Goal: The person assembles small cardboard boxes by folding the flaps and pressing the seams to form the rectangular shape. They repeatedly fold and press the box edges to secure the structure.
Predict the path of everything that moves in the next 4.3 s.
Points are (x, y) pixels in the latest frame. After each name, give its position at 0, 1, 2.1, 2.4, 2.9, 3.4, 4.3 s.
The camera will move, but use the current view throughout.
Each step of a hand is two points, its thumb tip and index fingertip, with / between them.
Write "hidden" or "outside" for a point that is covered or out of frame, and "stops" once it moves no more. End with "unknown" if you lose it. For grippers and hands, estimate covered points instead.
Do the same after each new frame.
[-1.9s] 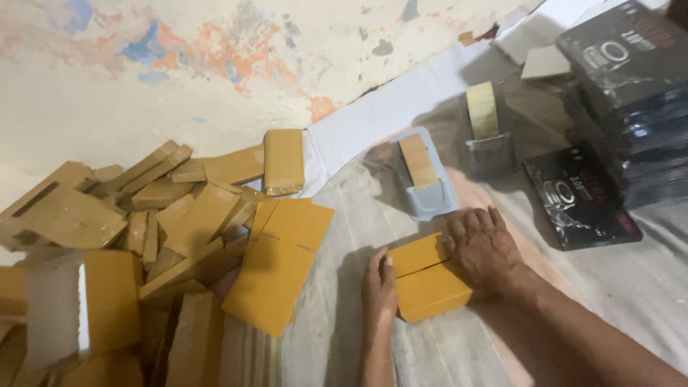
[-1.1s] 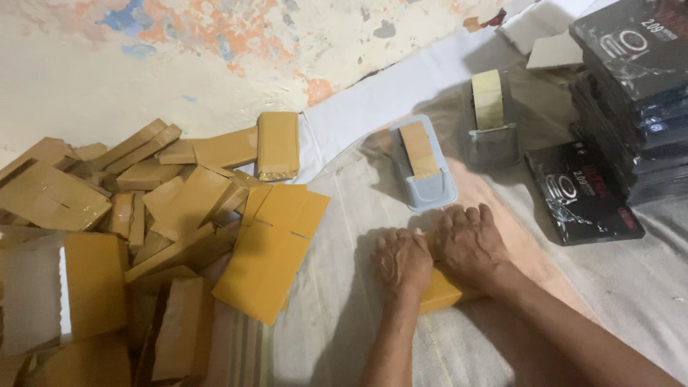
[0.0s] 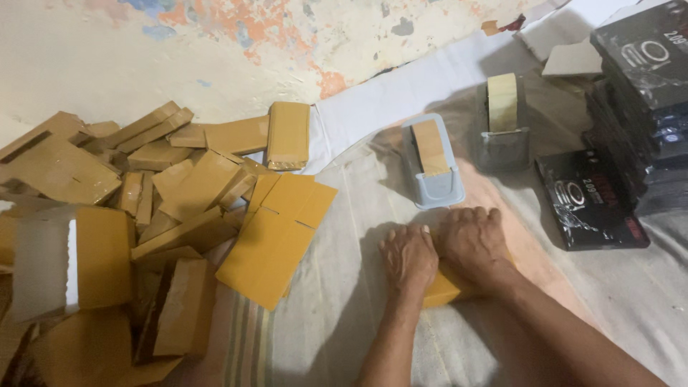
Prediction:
left hand: (425, 229)/(418, 236) (430, 239)/(422, 218) (440, 299)/(411, 253) (446, 291)/(436, 248) (438, 293)/(431, 247) (438, 276)/(407, 248) (443, 225)/(430, 230)
right hand: (442, 240)/(456, 226) (448, 261)/(457, 220) (463, 303)/(466, 244) (459, 295)/(448, 251) (451, 301)/(443, 252) (443, 293)/(474, 230) (469, 249)/(489, 217)

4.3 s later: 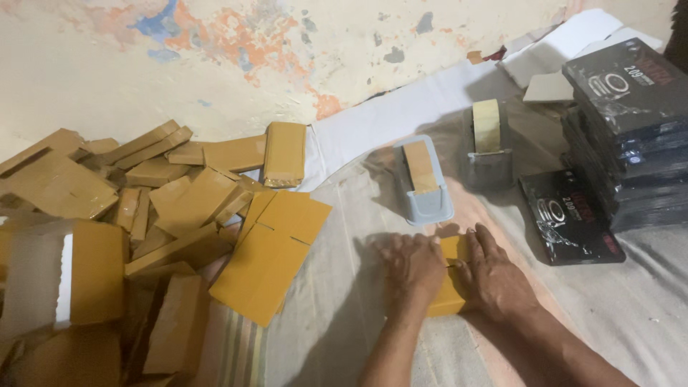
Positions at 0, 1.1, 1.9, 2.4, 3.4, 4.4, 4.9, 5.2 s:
small yellow-brown cardboard box with folded flaps: (445, 275) (434, 278) (443, 268) (441, 253) (429, 288) (430, 284) (437, 280) (438, 280)
left hand: (434, 241)/(422, 247) (417, 248)/(402, 251) (432, 270)/(395, 243) (453, 270)/(442, 253) (403, 258)/(392, 259) (403, 286)/(374, 266) (397, 281)/(376, 261) (390, 283)/(374, 263)
right hand: (460, 265)/(478, 234) (444, 292)/(455, 244) (469, 265)/(477, 250) (436, 257)/(416, 237) (431, 260)/(439, 250) (439, 282)/(458, 238) (408, 279)/(424, 242) (393, 283)/(394, 248)

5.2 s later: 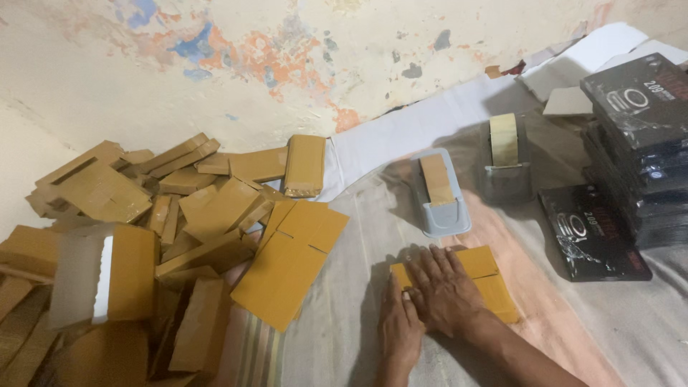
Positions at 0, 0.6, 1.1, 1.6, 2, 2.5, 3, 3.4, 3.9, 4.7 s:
left hand: (405, 294)/(390, 273) (425, 274)/(411, 259) (425, 274)/(411, 261) (419, 277)/(408, 261) (425, 271)/(400, 261) (420, 272)/(399, 263) stops
right hand: (408, 294)/(410, 259) (436, 293)/(425, 259) (451, 269)/(466, 234) (474, 257)/(482, 245) (477, 261)/(490, 254) (444, 276)/(477, 246) (458, 271)/(479, 247) (452, 277)/(480, 247) (455, 266)/(476, 240) (457, 271)/(480, 246)

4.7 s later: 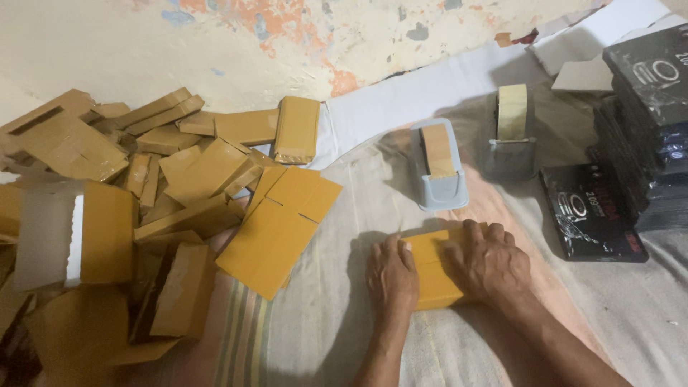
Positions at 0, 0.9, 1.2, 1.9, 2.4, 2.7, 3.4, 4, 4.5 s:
left hand: (412, 243)/(395, 236) (411, 247)/(395, 239) (417, 247)/(393, 237) (419, 249)/(394, 237) (416, 245)/(396, 236) (431, 253)/(396, 239) (422, 250)/(396, 238) (423, 246)/(410, 224) (422, 250)/(410, 226)
right hand: (449, 246)/(474, 222) (445, 248)/(475, 222) (446, 252)/(473, 224) (462, 244)/(475, 228) (450, 249)/(478, 227) (446, 251)/(476, 226) (455, 236)/(473, 217) (426, 250)/(438, 219) (430, 261)/(433, 228)

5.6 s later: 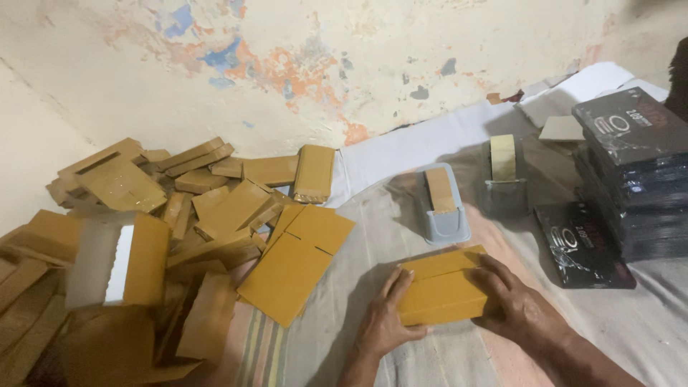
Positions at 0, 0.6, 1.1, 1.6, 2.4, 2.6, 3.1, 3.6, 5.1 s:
small yellow-brown cardboard box with folded flaps: (444, 286) (457, 306) (453, 304) (461, 298) (461, 299) (466, 298) (459, 297) (463, 298) (454, 295)
left hand: (425, 330)/(407, 274) (417, 279)/(408, 298) (424, 282)/(411, 275) (434, 270)/(422, 258) (434, 283)/(420, 267) (430, 274)/(412, 268) (437, 280)/(417, 265) (443, 271)/(426, 260) (457, 343)/(428, 287)
right hand: (474, 320)/(468, 268) (468, 268)/(494, 242) (450, 261)/(467, 247) (444, 273)/(462, 254) (468, 270)/(475, 254) (430, 326)/(442, 258) (449, 273)/(453, 244) (460, 273)/(473, 258) (465, 336)/(458, 276)

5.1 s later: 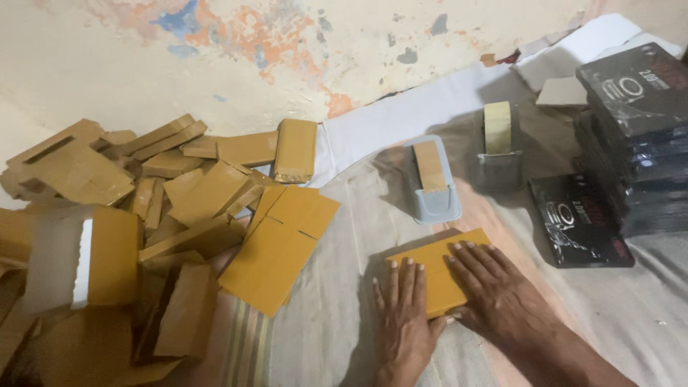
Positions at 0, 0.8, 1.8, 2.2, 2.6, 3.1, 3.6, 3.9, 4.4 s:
left hand: (448, 323)/(418, 268) (430, 266)/(412, 245) (421, 261)/(418, 259) (425, 257)/(418, 255) (415, 248)/(406, 249) (429, 270)/(404, 247) (429, 267)/(404, 250) (427, 269)/(402, 251) (416, 269)/(405, 252)
right hand: (456, 316)/(449, 256) (435, 265)/(449, 230) (426, 255)/(433, 250) (424, 254)/(429, 247) (423, 250)/(447, 252) (439, 268)/(458, 229) (464, 260)/(465, 229) (448, 265)/(466, 237) (470, 255)/(463, 227)

